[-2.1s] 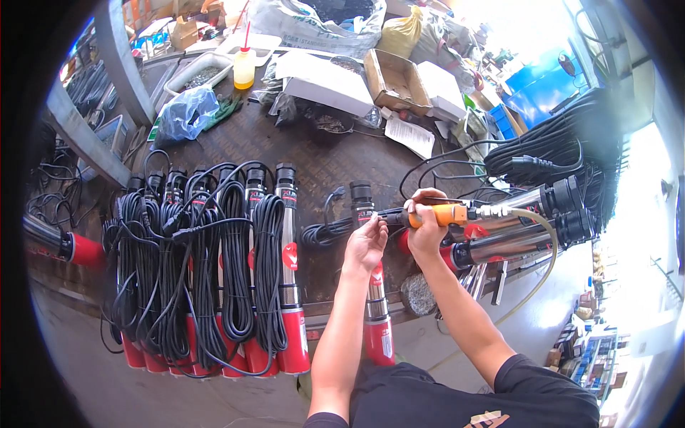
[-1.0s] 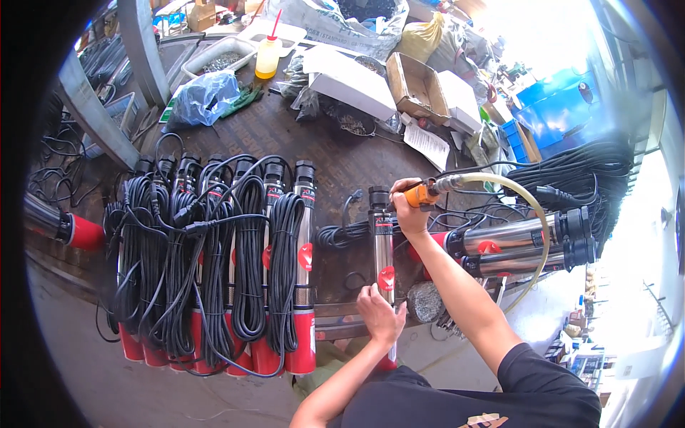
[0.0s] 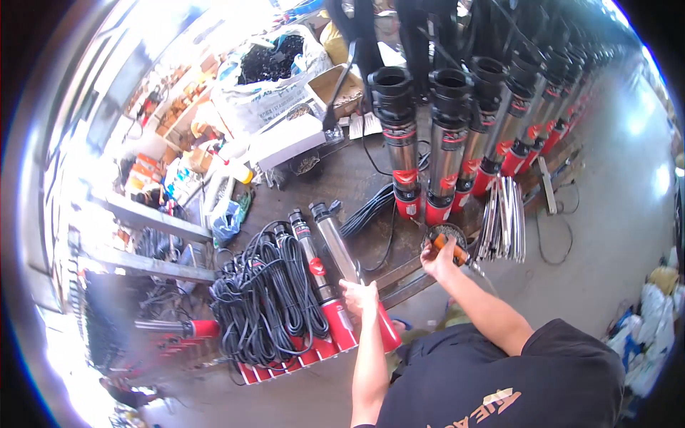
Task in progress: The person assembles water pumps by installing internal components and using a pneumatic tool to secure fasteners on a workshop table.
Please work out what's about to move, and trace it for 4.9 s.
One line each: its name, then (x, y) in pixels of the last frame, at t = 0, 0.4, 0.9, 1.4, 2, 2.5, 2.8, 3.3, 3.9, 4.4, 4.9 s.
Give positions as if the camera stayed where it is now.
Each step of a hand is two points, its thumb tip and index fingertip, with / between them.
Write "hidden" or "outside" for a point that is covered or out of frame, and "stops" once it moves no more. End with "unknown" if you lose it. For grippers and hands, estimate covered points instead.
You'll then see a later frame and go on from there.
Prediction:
steel pump with red base: (350, 273) (380, 277) (376, 280) (382, 275) (378, 270) (378, 270) (378, 270) (378, 270) (389, 264) (395, 262) (390, 265)
long metal cable guard strip: hidden hidden hidden (503, 216) (471, 290) (449, 309) (444, 263) (427, 243) (371, 214) (361, 216) (374, 248)
left hand: (374, 283)/(342, 283) (400, 288)/(375, 287) (400, 284)/(370, 285) (390, 284)/(367, 281) (472, 290)/(475, 277) (436, 280)/(429, 277) (403, 228)/(399, 222) (393, 221)/(403, 225) (343, 195)/(344, 198) (343, 189)/(352, 195) (342, 190)/(350, 196)
right hand: (452, 234)/(432, 239) (408, 343)/(409, 335) (463, 256)/(468, 255) (499, 224)/(504, 223) (471, 281)/(464, 284) (433, 275)/(434, 271) (444, 287)/(452, 285) (423, 261)/(426, 260) (362, 226)/(367, 222) (360, 230)/(367, 218) (375, 255)/(379, 238)

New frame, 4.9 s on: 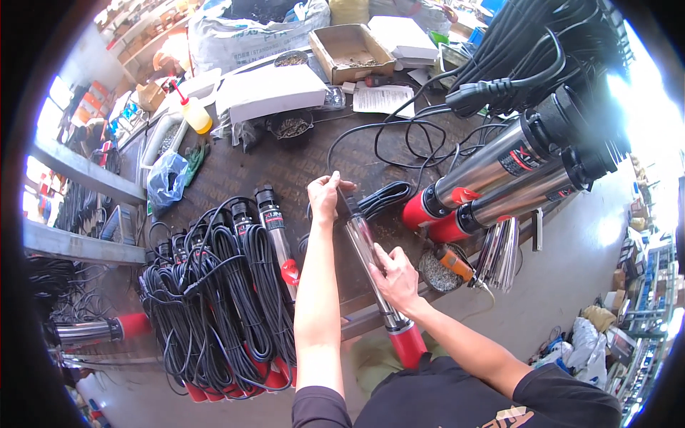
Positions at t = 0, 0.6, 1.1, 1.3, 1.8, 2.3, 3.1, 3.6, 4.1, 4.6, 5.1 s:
steel pump with red base: (374, 273) (371, 285) (375, 284) (380, 282) (387, 283) (389, 282) (389, 284) (391, 285) (392, 287) (385, 284) (378, 284)
left hand: (337, 171)/(344, 182) (359, 238)/(345, 245) (361, 234)/(347, 240) (361, 234)/(348, 240) (365, 234)/(345, 237) (365, 232)/(344, 235) (365, 232)/(342, 234) (369, 233)/(341, 223) (370, 232)/(339, 222) (367, 233)/(341, 221) (364, 235)/(337, 222)
right hand: (372, 267)/(378, 246) (381, 273)/(383, 248) (444, 279)/(443, 278) (446, 277)/(445, 276) (442, 278)/(441, 274) (443, 280)/(444, 275) (430, 269)/(432, 261) (348, 218)/(348, 211) (347, 215)/(349, 208) (355, 204)/(360, 202) (356, 220)/(365, 217)

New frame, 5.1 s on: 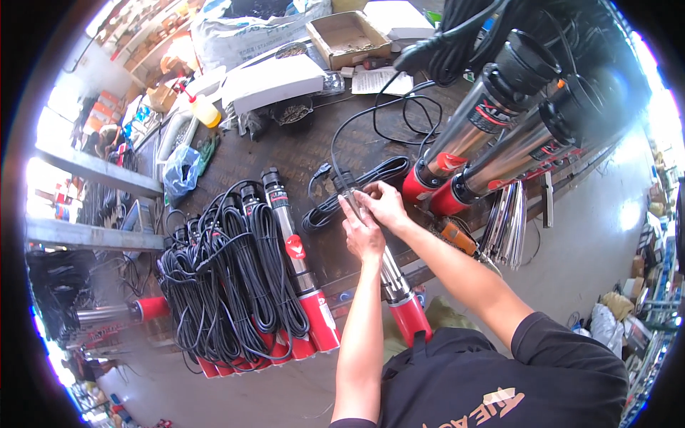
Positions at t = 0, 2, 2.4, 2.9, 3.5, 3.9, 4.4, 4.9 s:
orange pneumatic screwdriver: (457, 236) (378, 162) (378, 163) (374, 164) (378, 159) (379, 158) (365, 168) (350, 165)
long metal cable guard strip: (374, 241) (375, 236) (374, 236) (374, 235) (377, 236) (378, 235) (383, 236) (382, 227)
left hand: (363, 210)/(338, 199) (367, 211)/(342, 198) (366, 211)/(342, 199) (367, 211)/(342, 198) (368, 211)/(342, 197) (369, 208)/(344, 196) (373, 207)/(350, 195) (376, 204)/(347, 206)
right hand: (357, 196)/(366, 193) (364, 161)/(367, 153) (364, 164)/(368, 152) (360, 165)/(363, 154) (359, 163)/(361, 154) (359, 161)/(362, 155) (350, 171)/(351, 159) (341, 171)/(340, 164)

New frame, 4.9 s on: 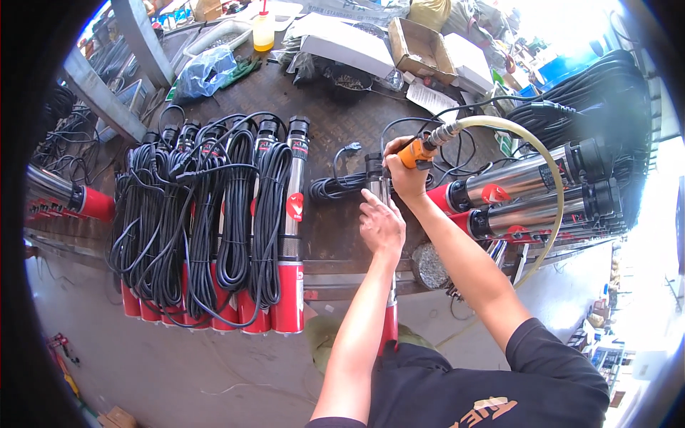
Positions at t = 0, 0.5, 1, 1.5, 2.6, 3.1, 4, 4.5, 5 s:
orange pneumatic screwdriver: (414, 153) (412, 149) (509, 312) (516, 334) (508, 333) (495, 333) (440, 301) (439, 293) (436, 278)
left hand: (390, 203)/(361, 192) (392, 203)/(365, 192) (430, 265)/(426, 266) (422, 262)/(423, 259) (424, 298)/(433, 295) (407, 307)/(414, 305) (386, 280)/(391, 282) (348, 290)/(349, 282) (368, 282)/(371, 284)
right hand: (387, 155)/(391, 148) (387, 151)/(389, 140) (492, 295)/(503, 287) (507, 318)/(516, 313) (496, 323)/(507, 312) (476, 327)/(486, 313) (418, 292)/(427, 286) (415, 287)/(423, 282) (413, 274)/(419, 264)

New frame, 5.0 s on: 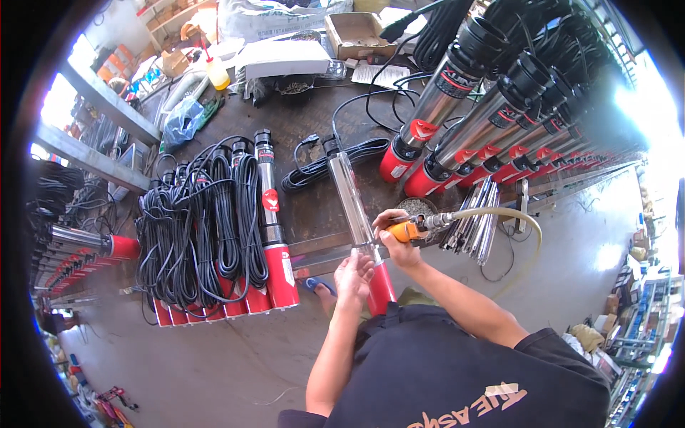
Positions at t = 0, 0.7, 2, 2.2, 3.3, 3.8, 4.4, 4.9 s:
orange pneumatic screwdriver: (405, 230) (443, 248) (419, 252) (417, 243) (441, 251) (412, 221) stops
steel pump with red base: (358, 219) (358, 219) (358, 219) (358, 219) (347, 228) (337, 228) (314, 195) (304, 210)
coiled black power cable: (339, 162) (339, 162) (339, 162) (339, 162) (339, 162) (339, 162) (344, 120) (250, 96)
long metal cable guard strip: (354, 201) (354, 201) (354, 201) (354, 201) (348, 203) (326, 205) hidden hidden
left hand: (354, 251)/(358, 254) (362, 256)/(369, 257) (359, 252)/(364, 254) (354, 253)/(362, 257) (356, 214)/(326, 207) (358, 255)/(327, 245) (337, 230)/(308, 220) (321, 216)/(306, 204)
right hand: (381, 231)/(383, 220) (410, 251)/(417, 237) (392, 252)/(397, 245) (389, 246)/(394, 238) (402, 240)/(402, 231) (415, 212)/(396, 213) (349, 125)/(343, 119) (354, 101)/(335, 68)

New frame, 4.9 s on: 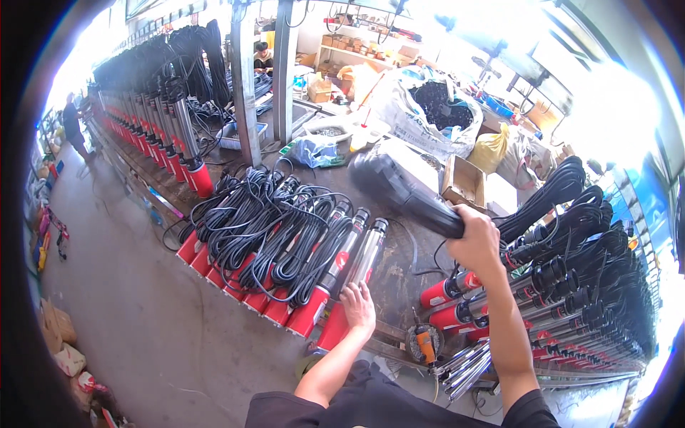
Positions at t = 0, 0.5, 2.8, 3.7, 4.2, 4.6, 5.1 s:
steel pump with red base: (354, 282) (350, 279) (380, 266) stops
coiled black power cable: (412, 198) (480, 251) (350, 263) stops
steel pump with red base: (487, 273) (487, 273) (487, 273) (430, 293) (401, 320) (378, 304) (386, 327)
coiled black power cable: (541, 201) (541, 201) (541, 201) (549, 189) (510, 155) (433, 257) (417, 271)
left hand: (363, 295)/(359, 280) (358, 296)/(351, 275) (560, 259)/(562, 247) (466, 289)/(469, 279) (419, 364)/(435, 339) (381, 317)/(372, 289) (399, 373)/(408, 357)
right hand: (454, 239)/(455, 214) (474, 282)/(465, 259) (395, 346)/(429, 328) (513, 206)/(537, 214) (514, 209)/(529, 193) (420, 296)/(417, 306) (400, 256)/(410, 255)

